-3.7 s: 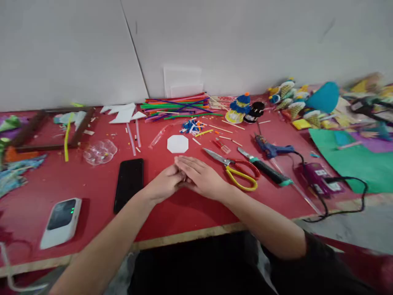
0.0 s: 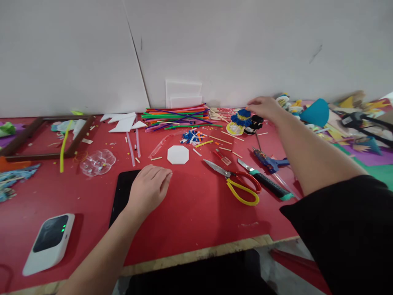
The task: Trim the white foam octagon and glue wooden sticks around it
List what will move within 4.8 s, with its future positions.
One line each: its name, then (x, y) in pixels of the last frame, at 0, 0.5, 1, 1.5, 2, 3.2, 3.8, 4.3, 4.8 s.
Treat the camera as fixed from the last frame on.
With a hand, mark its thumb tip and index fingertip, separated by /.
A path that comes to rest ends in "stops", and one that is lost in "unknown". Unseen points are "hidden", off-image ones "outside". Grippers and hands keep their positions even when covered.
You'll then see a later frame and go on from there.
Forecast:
white foam octagon: (178, 155) (178, 155) (178, 155) (178, 155) (181, 169) (182, 175) stops
green pipe cleaner: hidden hidden hidden hidden (182, 126) (167, 122) (166, 118) (193, 112) (195, 110)
left hand: (170, 176)/(171, 175) (171, 176)/(171, 175) (167, 178)/(174, 173) (172, 179)/(178, 169) (178, 188)/(182, 180) (181, 196)/(183, 183) stops

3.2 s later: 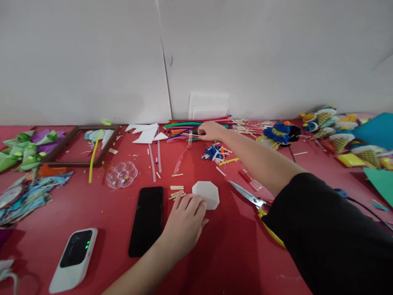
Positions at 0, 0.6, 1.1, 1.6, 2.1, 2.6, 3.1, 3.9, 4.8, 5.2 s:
green pipe cleaner: (192, 135) (193, 132) (226, 129) (232, 135) stops
red pipe cleaner: hidden hidden hidden hidden hidden (174, 187) (193, 154) (192, 142) (203, 143) (203, 143)
left hand: (204, 219)/(207, 205) (204, 220)/(207, 205) (203, 220)/(206, 205) (203, 220)/(206, 205) (204, 219)/(207, 205) (173, 186)/(175, 179) (174, 185)/(174, 187) (183, 191)/(179, 202) (201, 208)/(196, 186) (206, 219)/(200, 191)
right hand: (198, 138)/(197, 132) (200, 127)/(201, 122) (197, 139)/(196, 133) (201, 144)/(200, 143) (200, 123)/(197, 124) (183, 182)/(177, 182) (219, 131)/(213, 133) (206, 140)/(207, 135) (206, 219)/(205, 186) (210, 220)/(209, 191)

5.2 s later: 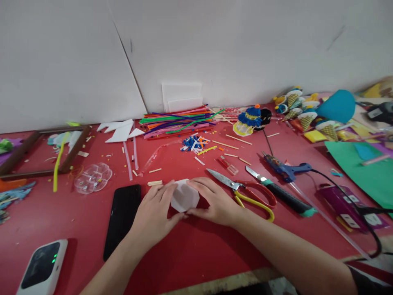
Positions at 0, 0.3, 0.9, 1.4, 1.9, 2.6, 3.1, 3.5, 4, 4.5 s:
white foam octagon: (184, 196) (182, 190) (187, 192) (175, 195) (211, 169) (228, 155) (229, 153) (228, 153) (186, 193) (184, 189)
blue hot glue gun: (281, 169) (281, 169) (281, 169) (281, 169) (281, 169) (281, 169) (281, 169) (281, 169) (281, 169) (269, 171)
left hand: (184, 212)/(177, 186) (183, 205)/(172, 180) (186, 212)/(175, 176) (171, 191)/(168, 179) (181, 204)/(175, 207) (208, 179)/(204, 160) (199, 185)/(207, 163) (206, 191)/(209, 173) (162, 172)/(162, 173) (185, 208)/(181, 182)
right hand: (188, 213)/(184, 184) (191, 206)/(191, 178) (198, 196)/(193, 179) (199, 195)/(200, 196) (218, 168)/(220, 170) (235, 154)/(234, 158) (239, 152)/(239, 162) (235, 153)/(233, 159) (204, 185)/(210, 192) (248, 168)/(250, 173)

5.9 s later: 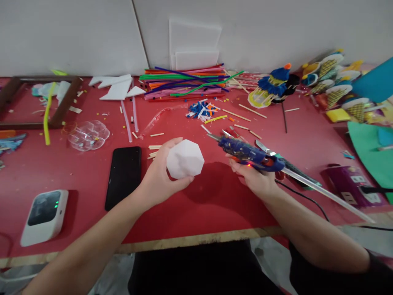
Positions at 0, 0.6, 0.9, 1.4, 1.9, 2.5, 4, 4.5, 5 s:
white foam octagon: (185, 160) (185, 158) (189, 161) (189, 160) (179, 158) (180, 152) (193, 178) (190, 177) (188, 182)
blue hot glue gun: (251, 156) (238, 170) (229, 180) (245, 168) (244, 158) (247, 153) hidden (290, 139) (290, 139)
black and green utility knife: (290, 166) (290, 166) (290, 166) (290, 166) (290, 166) (290, 166) (290, 166) (290, 166) (264, 175)
left hand: (192, 179)/(180, 142) (186, 162)/(178, 142) (187, 162)/(189, 155) (188, 161)/(182, 153) (182, 153)/(175, 145) (176, 156)/(176, 144) (192, 178)/(192, 159) (194, 197)/(195, 182) (187, 204)/(194, 195)
right hand: (231, 162)/(229, 164) (230, 174)/(229, 170) (223, 183)/(220, 172) (230, 170)/(230, 168) (229, 163)/(233, 162) (230, 160)/(235, 159) unknown

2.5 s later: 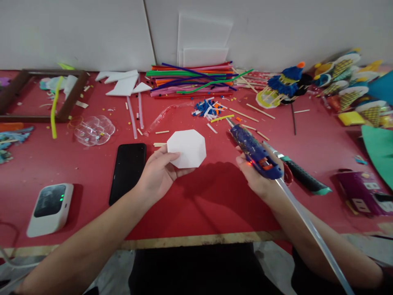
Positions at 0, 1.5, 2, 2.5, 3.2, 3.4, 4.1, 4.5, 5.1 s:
white foam octagon: (186, 148) (198, 175) (194, 175) (192, 179) stops
blue hot glue gun: (255, 152) hidden (301, 140) stops
black and green utility knife: (301, 174) (301, 174) (301, 174) (272, 179) (227, 187) (225, 190) (226, 194) stops
left hand: (182, 153)/(182, 140) (197, 175)/(197, 157) (197, 195)/(199, 179) (191, 202)/(198, 192) (198, 195)/(203, 179) (197, 194)/(204, 177) (197, 193)/(201, 176) (198, 194)/(200, 175) (194, 194)/(201, 175)

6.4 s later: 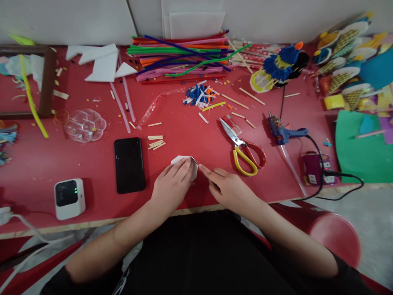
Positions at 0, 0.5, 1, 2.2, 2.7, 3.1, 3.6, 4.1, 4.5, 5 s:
black and green utility knife: (212, 183) (217, 188) (225, 193) (214, 188) (215, 188) (215, 188) (215, 187) (214, 187) (215, 188) (217, 190)
left hand: (188, 179)/(193, 165) (190, 180)/(194, 165) (192, 182)/(189, 164) (190, 187)/(195, 172) (191, 187)/(197, 170) (192, 187)/(198, 170) (190, 185)/(198, 171) (189, 184)/(198, 171) (190, 185)/(196, 171) (193, 185)/(196, 170)
right hand: (212, 183)/(197, 168) (216, 189)/(202, 172) (225, 192)/(211, 175) (214, 188)/(201, 172) (214, 187)/(201, 172) (214, 186)/(199, 171) (213, 186)/(199, 170) (212, 184)/(198, 169) (213, 187)/(199, 170) (216, 190)/(202, 175)

